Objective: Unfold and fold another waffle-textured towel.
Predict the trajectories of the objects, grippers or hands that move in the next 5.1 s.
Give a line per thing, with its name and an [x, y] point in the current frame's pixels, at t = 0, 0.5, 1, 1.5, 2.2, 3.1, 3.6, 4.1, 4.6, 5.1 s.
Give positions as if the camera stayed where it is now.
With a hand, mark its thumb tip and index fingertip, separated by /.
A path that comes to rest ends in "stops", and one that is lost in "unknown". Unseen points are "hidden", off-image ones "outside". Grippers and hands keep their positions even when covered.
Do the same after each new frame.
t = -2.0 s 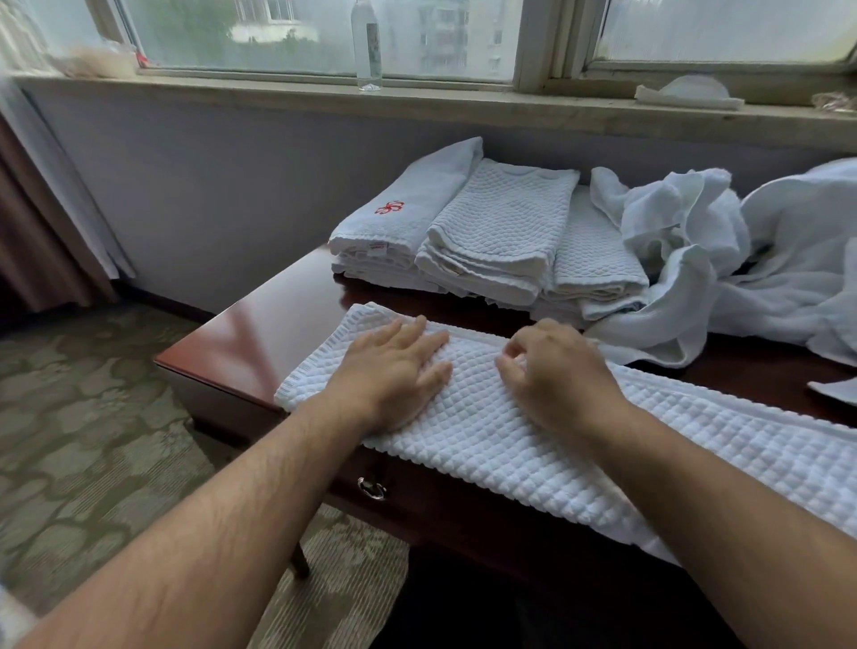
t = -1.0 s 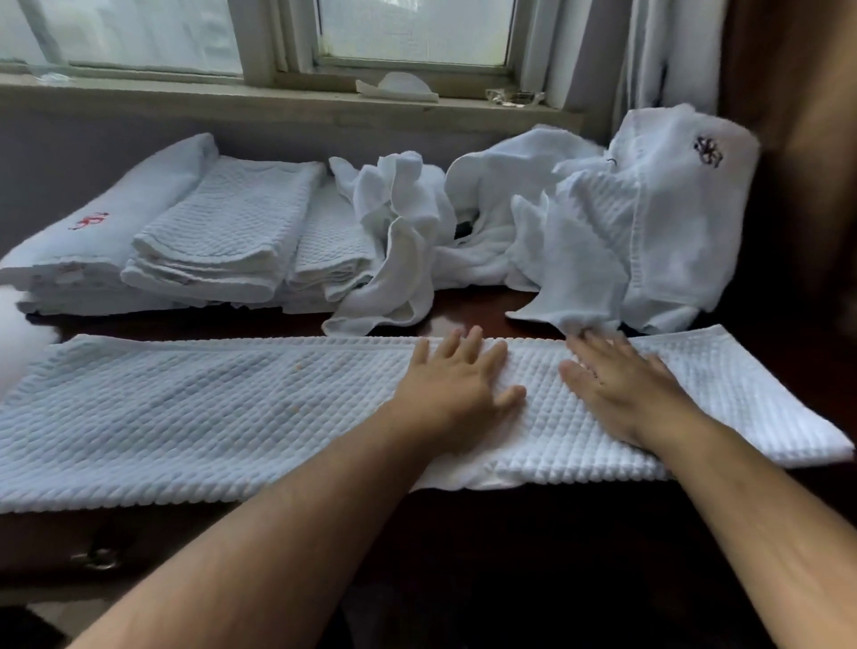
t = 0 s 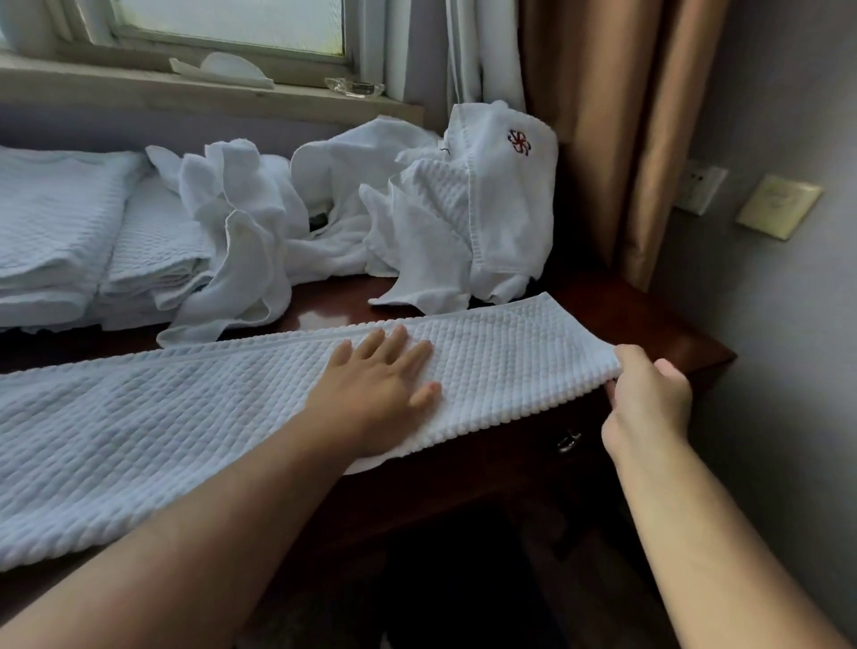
white waffle-textured towel: [288, 401] [278, 401] [242, 419] [112, 410] [93, 422] [55, 451] [33, 450] [17, 406] [36, 306] [137, 294]
left hand: [436, 380]/[430, 334] [419, 353]/[419, 330] [260, 292]/[275, 320] outside outside outside [72, 424]/[68, 369] [37, 316]/[44, 219] outside [56, 236]/[75, 235]
right hand: [618, 352]/[635, 352] [549, 339]/[564, 336] [266, 375]/[253, 368] outside outside [162, 388]/[162, 355] [182, 378]/[205, 399] [117, 269]/[84, 238] [231, 120]/[147, 164] [157, 173]/[154, 159]

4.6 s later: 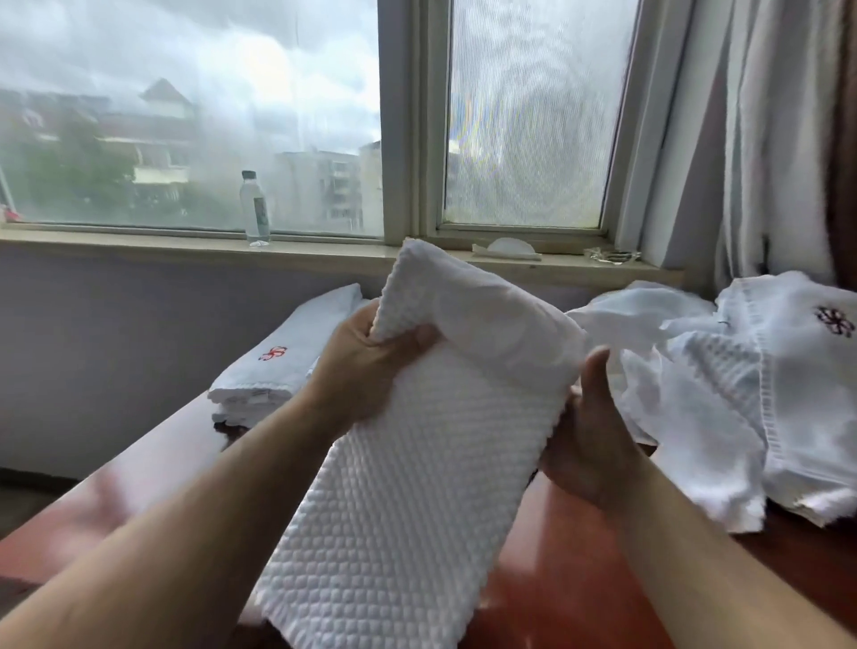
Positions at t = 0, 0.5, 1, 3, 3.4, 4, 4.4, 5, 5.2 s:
white waffle-textured towel: [428, 448] [455, 430] [439, 401] [500, 311] [489, 329] [475, 352] [478, 352] [483, 364] [475, 360]
left hand: [435, 329]/[424, 326] [429, 390]/[429, 384] [424, 346]/[416, 345] [472, 302]/[495, 314] unknown
right hand: [586, 340]/[495, 349] [485, 345]/[482, 333] [460, 326]/[452, 334] unknown

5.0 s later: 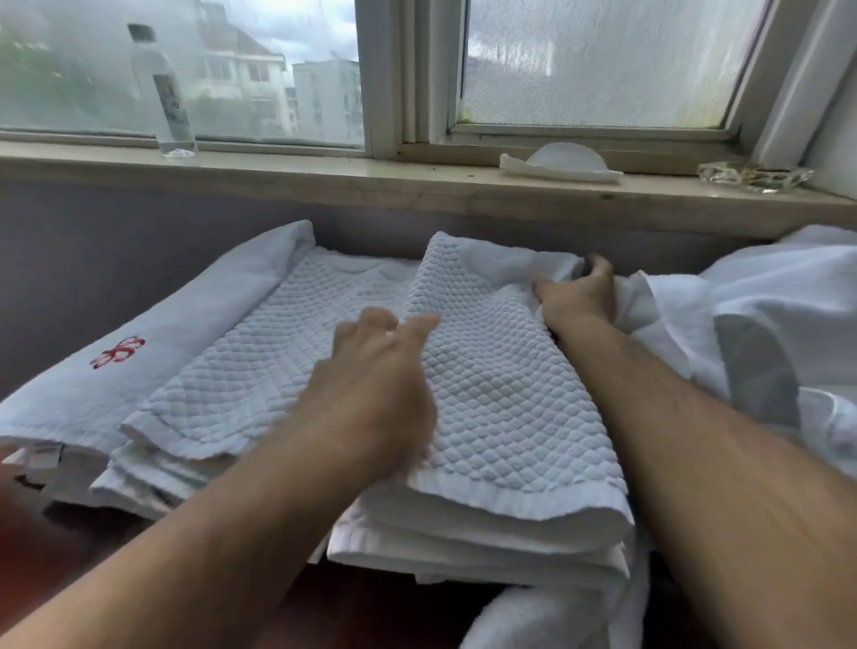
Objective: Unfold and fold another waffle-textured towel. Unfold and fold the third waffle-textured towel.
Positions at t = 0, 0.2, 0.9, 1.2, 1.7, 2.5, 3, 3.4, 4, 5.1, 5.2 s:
white waffle-textured towel: [502, 381] [480, 386] stops
small crumpled white towel: [663, 335] [663, 335] [663, 335] [663, 335] [684, 532] outside outside stops
plain white towel: [830, 428] [830, 428] [830, 428] [830, 428] [830, 428] [830, 428] [830, 428] outside outside outside outside
left hand: [415, 364]/[439, 293] [469, 368]/[468, 318] [471, 394]/[428, 335] [455, 401]/[427, 351] [634, 519]/[619, 459] outside/[854, 530] outside outside outside outside unknown
right hand: [536, 273]/[591, 255] [536, 265]/[557, 219] [447, 283]/[442, 265] [560, 368]/[561, 393] [570, 443]/[626, 419] outside outside outside outside outside outside

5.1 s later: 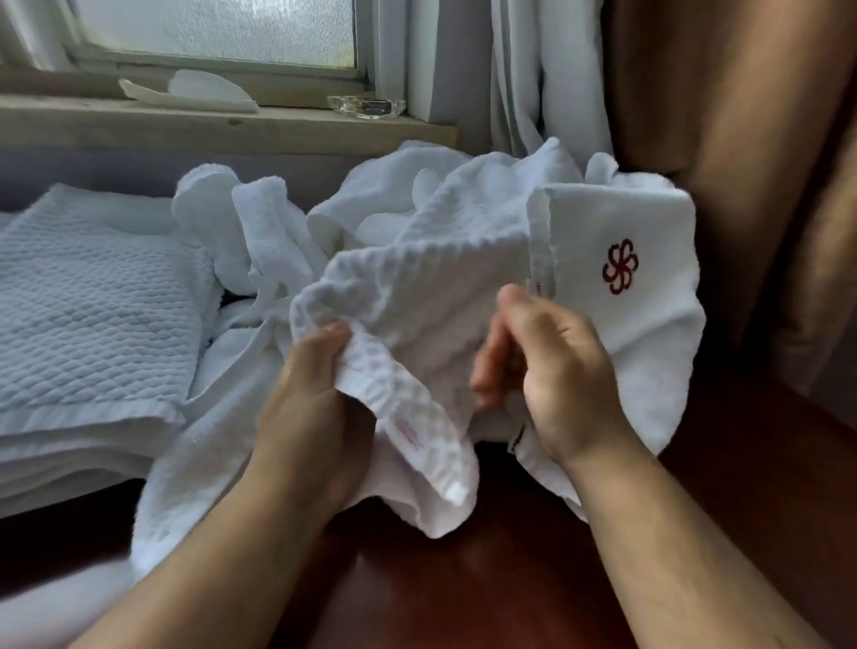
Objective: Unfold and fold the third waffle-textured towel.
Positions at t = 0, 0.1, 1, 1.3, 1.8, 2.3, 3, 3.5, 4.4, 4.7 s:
white waffle-textured towel: [428, 314] [427, 323] [415, 419] [446, 434] [374, 552] [434, 530] [417, 422] [384, 351] outside outside
white towel with red flower logo: [619, 308] [619, 308] [561, 555] stops
right hand: [501, 298]/[482, 367] [545, 283]/[514, 349] [450, 432]/[422, 415] [578, 268]/[484, 336] [511, 284]/[544, 257] [532, 369]/[554, 363] [497, 272]/[541, 286] unknown

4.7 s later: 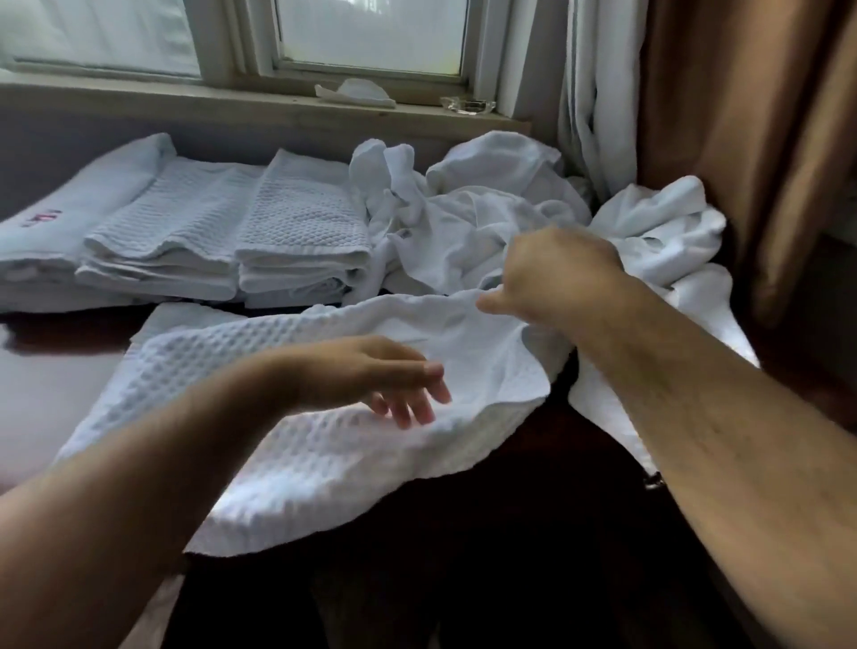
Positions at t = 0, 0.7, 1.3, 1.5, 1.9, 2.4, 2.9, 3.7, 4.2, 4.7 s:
white waffle-textured towel: [375, 408] [395, 426] [376, 425] [370, 421] [378, 425] [377, 417] [385, 409] [409, 431] [433, 410] [445, 431]
left hand: [442, 383]/[433, 412] [257, 355]/[224, 329] [243, 380]/[249, 324] [213, 331]/[208, 320] [244, 362]/[212, 382] [219, 297]/[210, 283] [256, 312]/[244, 275] [488, 336]/[492, 286] [469, 324]/[468, 264] [487, 364]/[485, 324]
right hand: [477, 290]/[519, 276] [300, 385]/[323, 327] [358, 361]/[379, 324] [360, 326]/[374, 311] [344, 370]/[372, 361] [350, 314]/[371, 307] [394, 234]/[410, 235] [562, 324]/[564, 315] [584, 261]/[579, 249] [568, 342]/[612, 346]

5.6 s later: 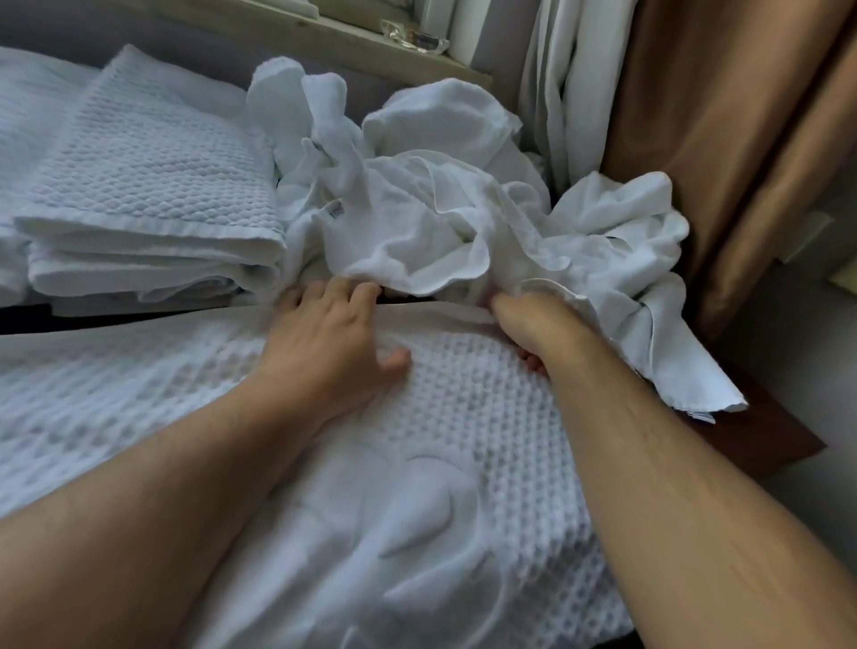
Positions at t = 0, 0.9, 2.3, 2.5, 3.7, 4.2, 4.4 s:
white waffle-textured towel: [362, 482] [379, 473] [414, 553] [424, 569] [321, 613] [288, 634] outside
left hand: [406, 347]/[377, 292] [370, 359]/[388, 360] [452, 471]/[467, 464] [485, 495]/[472, 474] [221, 565]/[196, 513] [61, 589]/[65, 515] [1, 527]/outside
right hand: [493, 296]/[503, 335] [538, 337]/[537, 310] [660, 397]/[689, 313] [655, 397]/[677, 327] [357, 425]/[410, 387] [245, 464]/[289, 412] [212, 476]/[247, 465]

